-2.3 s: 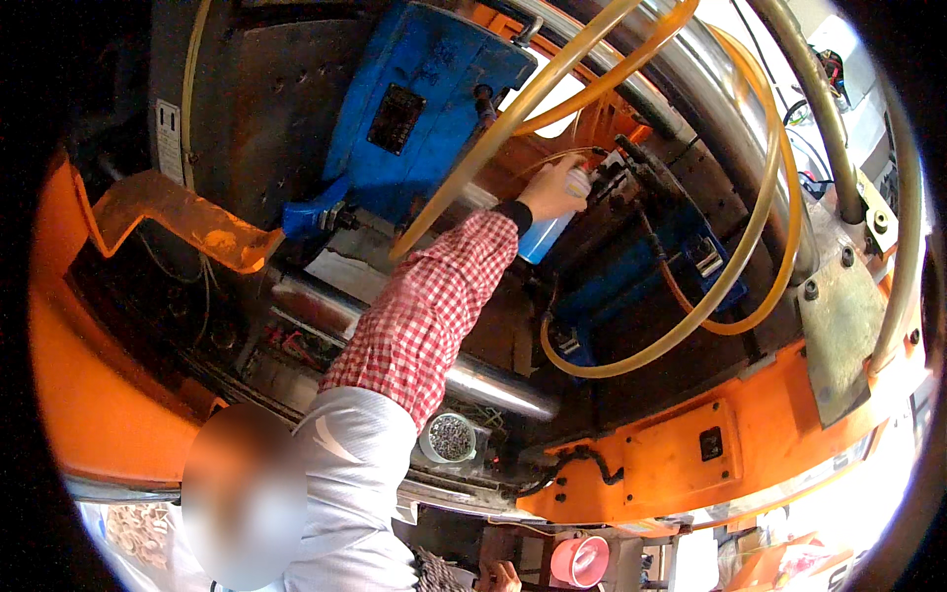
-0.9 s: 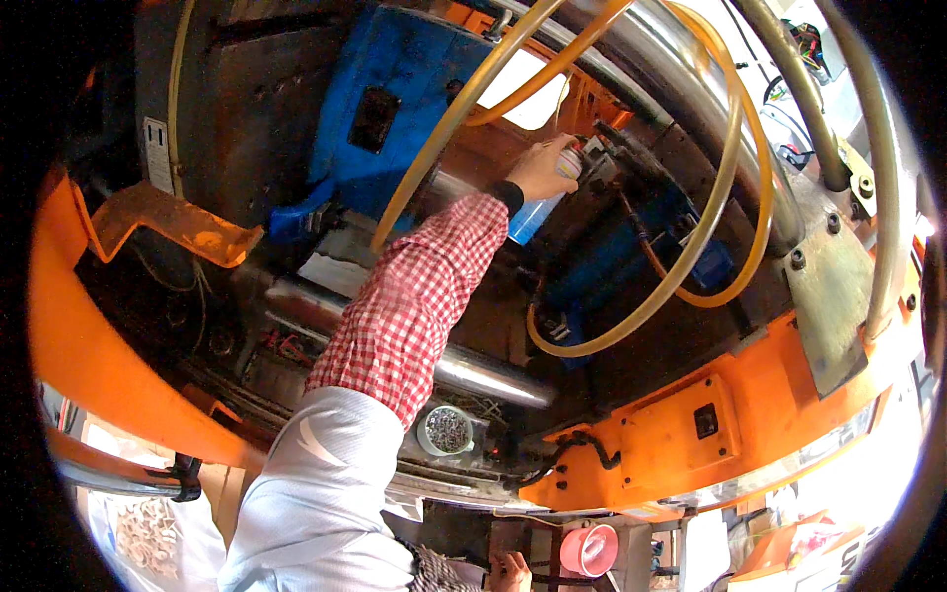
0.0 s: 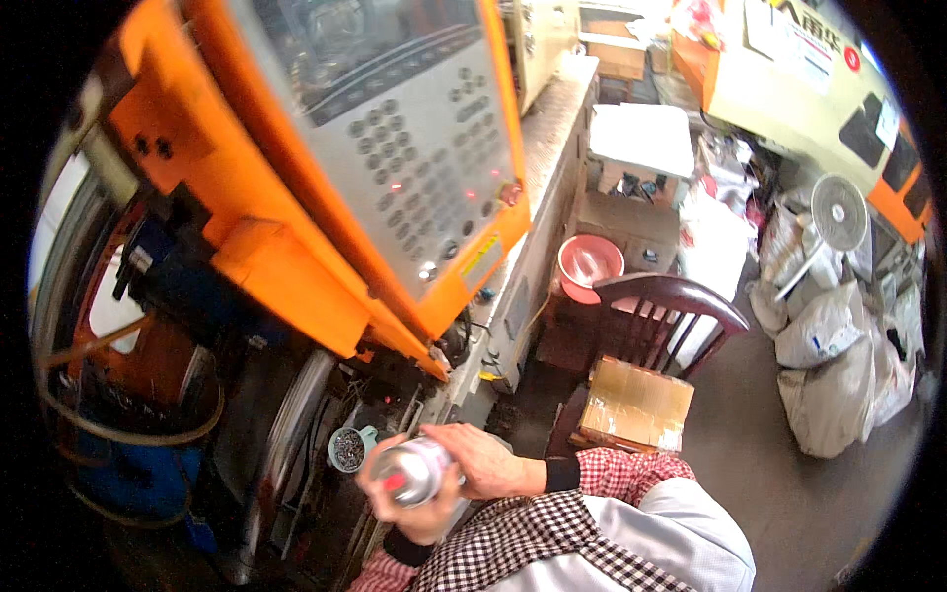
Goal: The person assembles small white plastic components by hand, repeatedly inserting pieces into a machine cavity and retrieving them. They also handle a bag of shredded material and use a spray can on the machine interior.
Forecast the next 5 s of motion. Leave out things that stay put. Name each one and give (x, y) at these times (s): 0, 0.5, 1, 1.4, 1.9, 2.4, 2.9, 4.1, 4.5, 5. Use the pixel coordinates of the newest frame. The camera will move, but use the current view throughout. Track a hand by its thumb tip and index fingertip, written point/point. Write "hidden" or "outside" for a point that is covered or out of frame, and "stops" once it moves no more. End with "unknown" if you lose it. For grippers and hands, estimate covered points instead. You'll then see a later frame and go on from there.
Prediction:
blue spray can: (414, 471) (552, 216) hidden hidden hidden hidden hidden hidden hidden hidden
left hand: (444, 466)/(365, 466) (500, 454)/(455, 417) (490, 500)/(447, 486) (503, 503)/(488, 492) (489, 567)/(479, 563) (483, 585)/(472, 580) (499, 588)/(485, 582) outside outside outside
right hand: (447, 479)/(432, 427) (535, 233)/(564, 214) (497, 216)/(509, 199) (536, 295)/(538, 291) (442, 454)/(432, 445) (399, 241)/(396, 212) (405, 524)/(395, 519) outside outside outside

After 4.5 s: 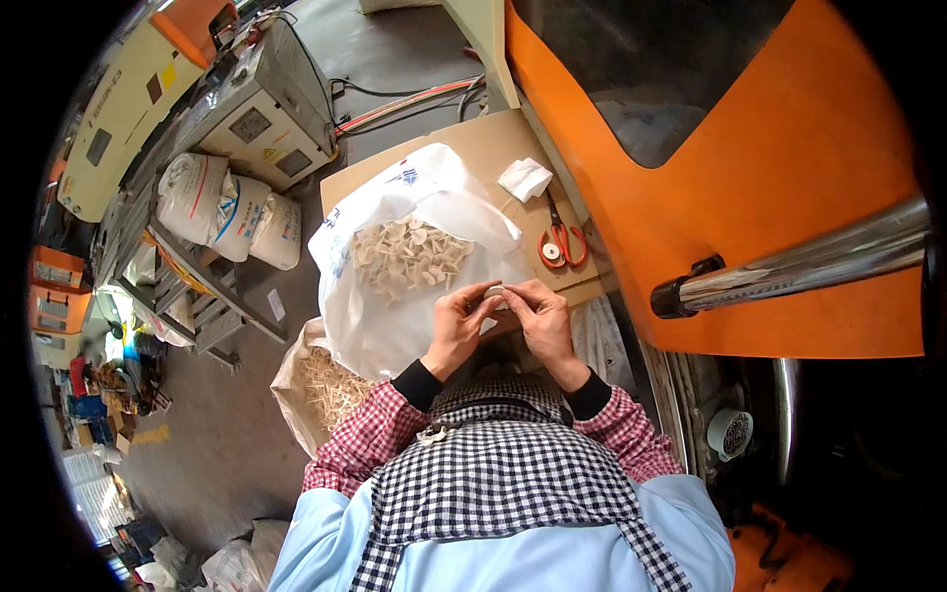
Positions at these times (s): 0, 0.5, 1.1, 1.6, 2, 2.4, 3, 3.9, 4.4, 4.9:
small white plastic disc part: (494, 297) (450, 302) (451, 313) (469, 272) (455, 273) hidden hidden hidden hidden hidden
small white plastic disc part: (550, 252) (550, 252) (550, 252) (550, 252) (550, 252) (550, 252) (555, 252) (571, 258) (505, 317) (528, 316)
left hand: (498, 298)/(501, 284) (452, 299)/(460, 298) (443, 310)/(459, 303) (424, 316)/(435, 315) (432, 336)/(440, 337) (423, 335)/(434, 339) (347, 403)/(354, 409) (379, 426)/(385, 438) (494, 297)/(506, 320) (525, 297)/(539, 313)
right hand: (508, 295)/(503, 286) (463, 299)/(460, 291) (463, 304)/(455, 299) (469, 269)/(469, 266) (462, 269)/(462, 269) (443, 299)/(441, 298) (564, 256)/(561, 243) (581, 261)/(582, 258) (516, 315)/(506, 303) (534, 316)/(532, 310)

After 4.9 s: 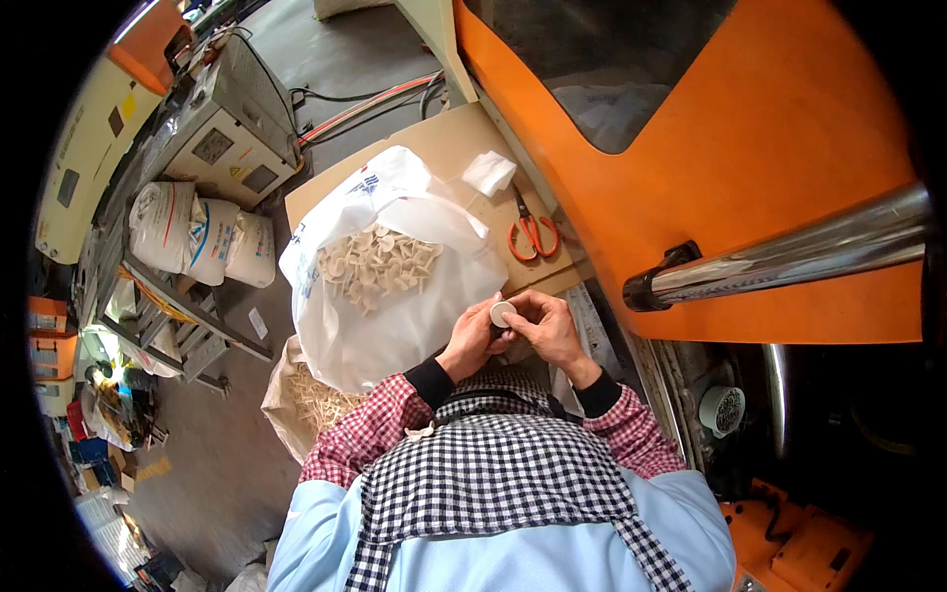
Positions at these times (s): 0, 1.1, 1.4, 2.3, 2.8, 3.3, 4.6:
small white plastic disc part: (502, 314) (546, 317) (551, 331) (557, 370) (562, 382) (576, 416) (435, 409)
left hand: (497, 295)/(513, 310) (541, 302)/(545, 315) (525, 236)/(535, 246) (528, 248)/(515, 236) (539, 268)/(538, 272) (710, 403)/(704, 411) (405, 458)/(409, 454)
right hand: (507, 313)/(505, 307) (554, 316)/(557, 315) (557, 330)/(559, 331) (566, 371)/(565, 373) (568, 385)/(566, 388) (582, 422)/(580, 422) (434, 405)/(430, 403)

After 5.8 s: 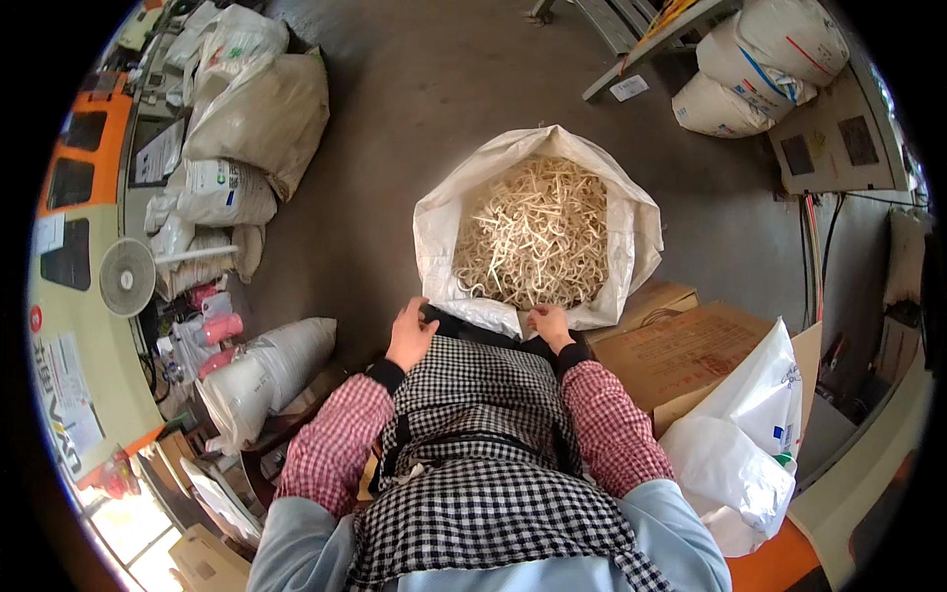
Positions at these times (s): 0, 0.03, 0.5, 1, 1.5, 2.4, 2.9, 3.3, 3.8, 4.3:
white woven sack of shredded plastic: (536, 229) (536, 229) (538, 241) (525, 221) (528, 217) (522, 208) (519, 208) (528, 221) (531, 235) (528, 228)
left hand: (434, 325)/(425, 302) (433, 316)/(425, 292) (440, 231)/(442, 210) (424, 174)/(433, 166) (429, 175)/(438, 166) (437, 175)/(447, 164) (429, 174)/(441, 161) (429, 175)/(439, 164) (527, 166)/(543, 152) (541, 125)/(544, 121)
right hand: (532, 310)/(533, 308) (532, 307)/(533, 305) (520, 294)/(525, 292) (493, 235)/(502, 220) (474, 207)/(489, 195) (459, 214)/(465, 209) (460, 219)/(459, 214) (490, 237)/(499, 228) (582, 322)/(589, 340) (580, 282)/(598, 285)

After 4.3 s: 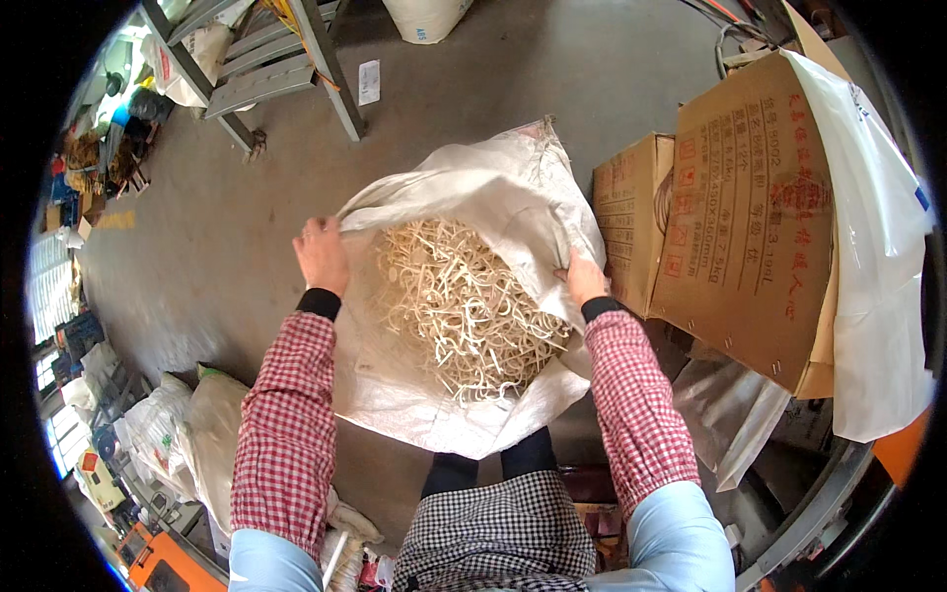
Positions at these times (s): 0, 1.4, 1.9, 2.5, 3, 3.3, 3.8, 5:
white woven sack of shredded plastic: (466, 296) (497, 291) (466, 286) (474, 284) (471, 278) (467, 258) stops
left hand: (337, 236)/(334, 229) (366, 238)/(312, 212) (346, 324)/(341, 336) (363, 341)/(351, 358) (365, 344)/(356, 359) (422, 360)/(408, 335) (437, 291)/(445, 279) (448, 426)/(449, 410)
right hand: (562, 271)/(577, 250) (622, 385)/(651, 376) (607, 222)/(628, 206) (561, 236)/(583, 208) (538, 214)/(531, 203) (513, 229)/(519, 208) (506, 235)/(478, 210) (508, 416)/(516, 401)

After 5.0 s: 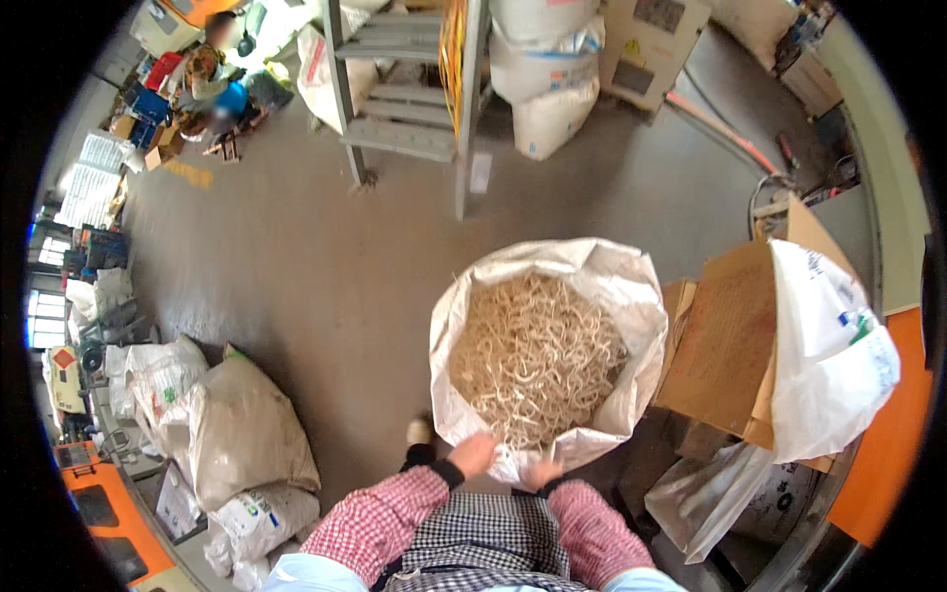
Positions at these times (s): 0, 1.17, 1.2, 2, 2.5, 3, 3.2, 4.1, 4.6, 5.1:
left hand: (497, 452)/(500, 441) (290, 296)/(300, 301) (293, 290)/(301, 295) (430, 118)/(438, 124) (563, 60)/(569, 66) (599, 42)/(605, 47) (596, 44)/(602, 49) outside outside outside
right hand: (525, 468)/(533, 459) (475, 338)/(480, 341) (482, 321)/(486, 325) (574, 267)/(575, 276) outside outside outside outside (783, 14)/(784, 10) (773, 7)/(773, 3)

